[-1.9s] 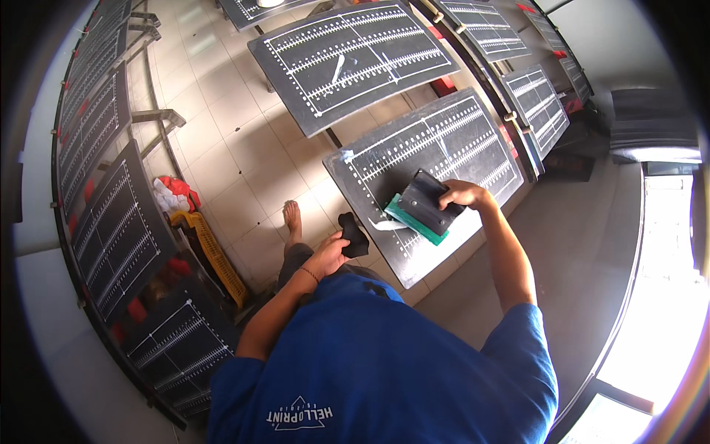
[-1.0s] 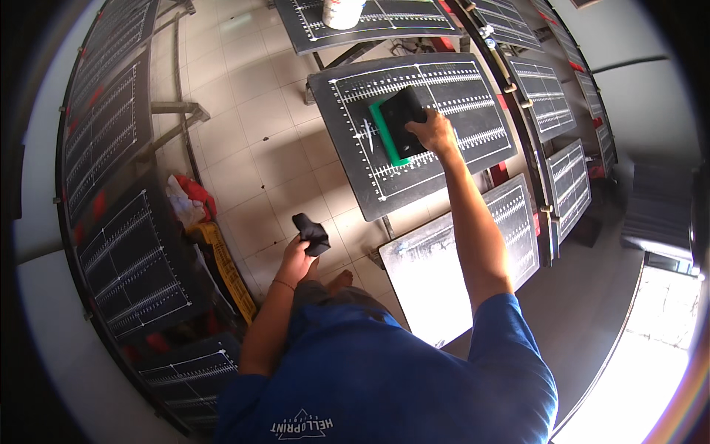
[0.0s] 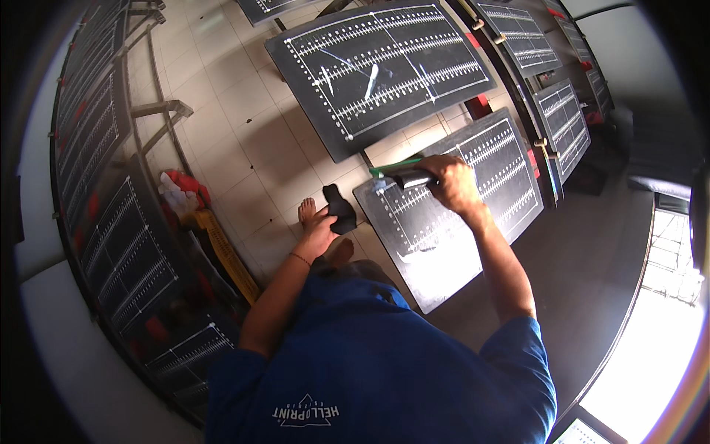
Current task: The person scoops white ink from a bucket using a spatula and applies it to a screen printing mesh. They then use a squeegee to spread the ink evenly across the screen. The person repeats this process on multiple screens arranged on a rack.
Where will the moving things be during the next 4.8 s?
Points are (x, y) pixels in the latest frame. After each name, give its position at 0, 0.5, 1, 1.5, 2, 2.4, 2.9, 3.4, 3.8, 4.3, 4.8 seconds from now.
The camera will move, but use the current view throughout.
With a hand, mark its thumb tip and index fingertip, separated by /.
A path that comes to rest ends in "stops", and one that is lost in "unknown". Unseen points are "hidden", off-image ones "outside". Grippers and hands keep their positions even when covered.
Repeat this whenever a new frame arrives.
black squeegee with green blade: (406, 174) (432, 268) (470, 245) (453, 270) (407, 292) (479, 225) (461, 235) (486, 185) (524, 196) (450, 192) (458, 205)
black cloth: (339, 210) (386, 267) (396, 288) (384, 279) (363, 265) (349, 247) (331, 218) (324, 210) (315, 201) (339, 219) (297, 180)
left hand: (334, 217)/(338, 205) (384, 269)/(393, 260) (392, 286)/(401, 279) (382, 276)/(391, 271) (370, 264)/(378, 265) (346, 244)/(358, 242) (334, 223)/(339, 217) (321, 206)/(331, 203) (310, 203)/(321, 200) (341, 206)/(351, 207) (292, 184)/(302, 177)
right hand: (431, 174)/(417, 164) (451, 279)/(439, 266) (476, 264)/(481, 251) (457, 289)/(463, 275) (400, 310)/(410, 294) (474, 243)/(483, 227) (459, 252)/(466, 241) (482, 195)/(485, 195) (527, 208)/(526, 205) (453, 209)/(453, 206) (467, 213)/(460, 209)

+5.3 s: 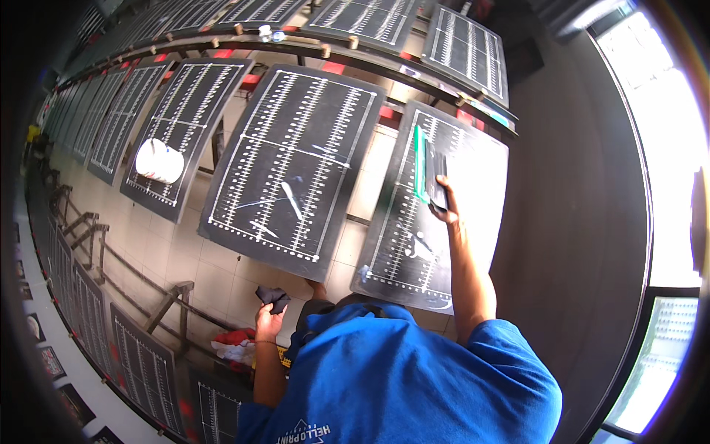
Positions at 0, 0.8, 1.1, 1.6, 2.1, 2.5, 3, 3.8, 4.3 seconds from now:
black squeegee with green blade: (432, 172) (308, 100) (332, 112) (470, 147) (417, 205) (417, 284) (403, 283) (413, 253) (421, 225)
black cloth: (272, 299) (252, 312) (248, 303) (255, 304) (310, 293) (369, 307) (368, 305) (353, 301) (349, 293)
left hand: (271, 303)/(272, 293) (252, 316)/(253, 308) (250, 310)/(251, 301) (255, 308)/(258, 301) (305, 293)/(309, 286) (366, 296)/(374, 289) (366, 297)/(373, 291) (349, 292)/(359, 290) (344, 291)/(353, 285)
right hand: (438, 176)/(431, 177) (317, 99)/(322, 91) (346, 119)/(350, 110) (480, 154)/(487, 140) (432, 217)/(426, 205) (432, 295)/(426, 280) (412, 301)/(411, 282) (423, 273)/(421, 253) (433, 240)/(430, 226)

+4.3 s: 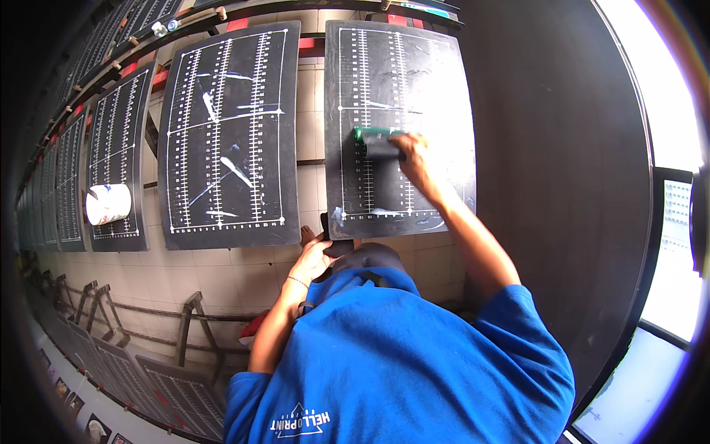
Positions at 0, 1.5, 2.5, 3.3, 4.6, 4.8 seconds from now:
black squeegee with green blade: (383, 143) (274, 130) (368, 195) (370, 103) (368, 81) (375, 125)
left hand: (331, 241)/(338, 230) (335, 242)/(339, 226) (326, 242)/(334, 233) (325, 244)/(334, 236) (321, 251)/(327, 242) (328, 245)/(336, 235)
right hand: (402, 155)/(393, 141) (281, 126)/(290, 119) (393, 212)/(380, 194) (390, 117)/(379, 105) (383, 92)/(376, 76) (395, 127)/(384, 113)

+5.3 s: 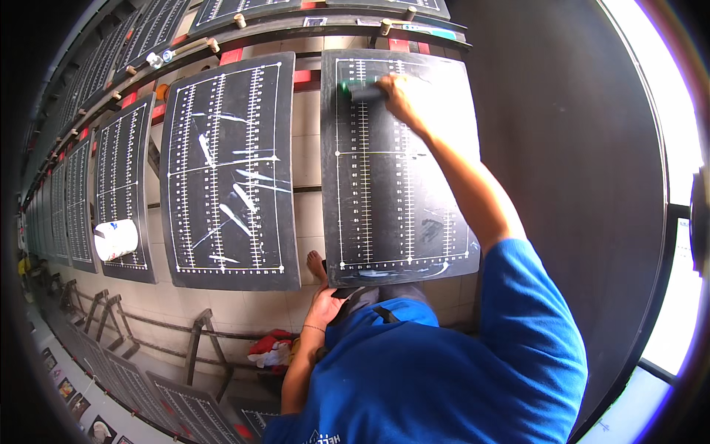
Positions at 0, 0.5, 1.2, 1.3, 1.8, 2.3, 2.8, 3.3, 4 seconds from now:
black squeegee with green blade: (368, 92) (403, 184) (193, 176) (187, 197) (179, 162) (191, 152) (374, 246) (345, 258) (430, 233)
black cloth: (342, 291) (332, 265) (280, 295) (270, 307) (260, 310) (268, 297) (305, 277) (319, 283) (391, 306)
left hand: (337, 281)/(345, 273) (330, 269)/(336, 259) (278, 304)/(278, 292) (271, 313)/(269, 302) (261, 316)/(257, 304) (268, 304)/(269, 293) (296, 273)/(297, 261) (320, 290)/(319, 280) (392, 314)/(387, 301)
right hand: (390, 91)/(378, 87) (417, 184)/(416, 174) (195, 175)/(202, 163) (196, 195)/(199, 188) (181, 162)/(185, 149) (205, 155)/(210, 143) (397, 256)/(387, 245) (366, 258)/(349, 257) (456, 223)/(437, 225)

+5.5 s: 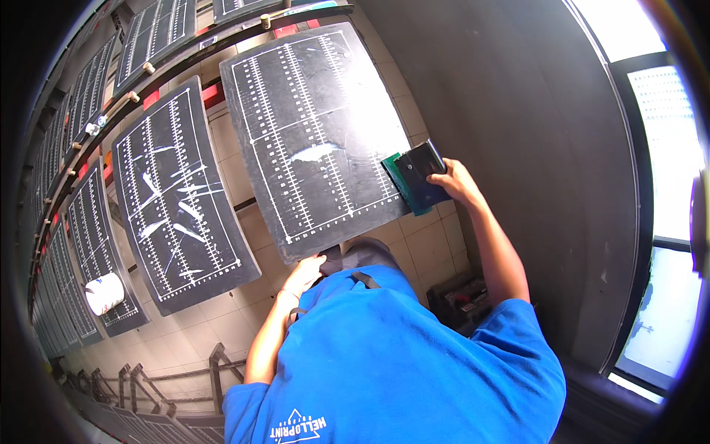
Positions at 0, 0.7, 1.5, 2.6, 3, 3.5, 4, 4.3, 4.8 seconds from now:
black squeegee with green blade: (418, 178) (356, 94) (318, 57) (323, 153) (317, 185) (261, 62) (334, 223) (359, 134) (265, 52)
black cloth: (331, 261) (305, 289) (302, 296) (286, 307) (271, 303) (279, 320) (283, 284) (277, 283) (286, 334)
left hand: (325, 257)/(322, 249) (298, 289)/(298, 279) (302, 303)/(298, 293) (284, 313)/(283, 303) (271, 309)/(270, 300) (279, 325)/(278, 317) (278, 290)/(279, 281) (271, 288)/(273, 279) (286, 340)/(284, 332)
right hand: (431, 179)/(430, 171) (362, 87)/(342, 70) (339, 46)/(334, 45) (344, 162)/(330, 148) (340, 193)/(320, 182) (279, 56)/(269, 53) (359, 230)/(338, 217) (382, 138)/(371, 123) (281, 42)/(270, 38)

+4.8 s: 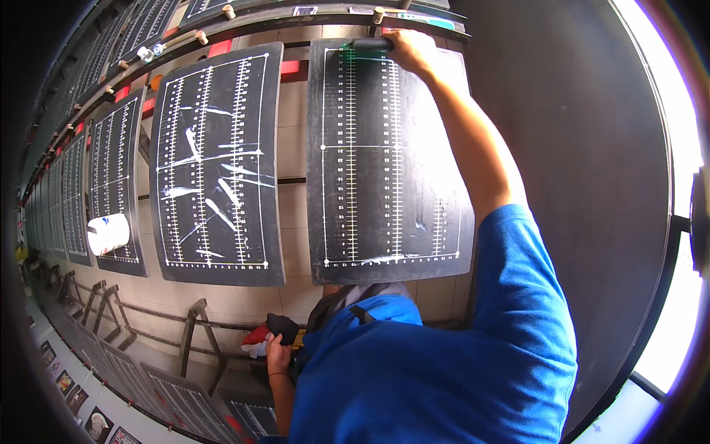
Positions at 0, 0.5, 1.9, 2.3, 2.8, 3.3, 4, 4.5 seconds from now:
black squeegee with green blade: (371, 49) (401, 135) (435, 122) (423, 258) (392, 231) (342, 239) (455, 250) (484, 204)
black cloth: (281, 327) (291, 313) (292, 296) (302, 271) (309, 273) (345, 271) (413, 269) (454, 263)
left hand: (279, 334)/(279, 325) (289, 320)/(290, 313) (288, 300)/(288, 290) (297, 277)/(303, 269) (305, 278)/(312, 270) (337, 274)/(338, 262) (416, 276)/(410, 262) (447, 263)/(450, 250)
right hand: (392, 46)/(381, 37) (433, 140)/(418, 128) (459, 128)/(450, 117) (441, 274)/(436, 256) (415, 248)/(404, 232) (362, 231)/(349, 229) (475, 238)/(459, 245) (511, 184)/(490, 186)

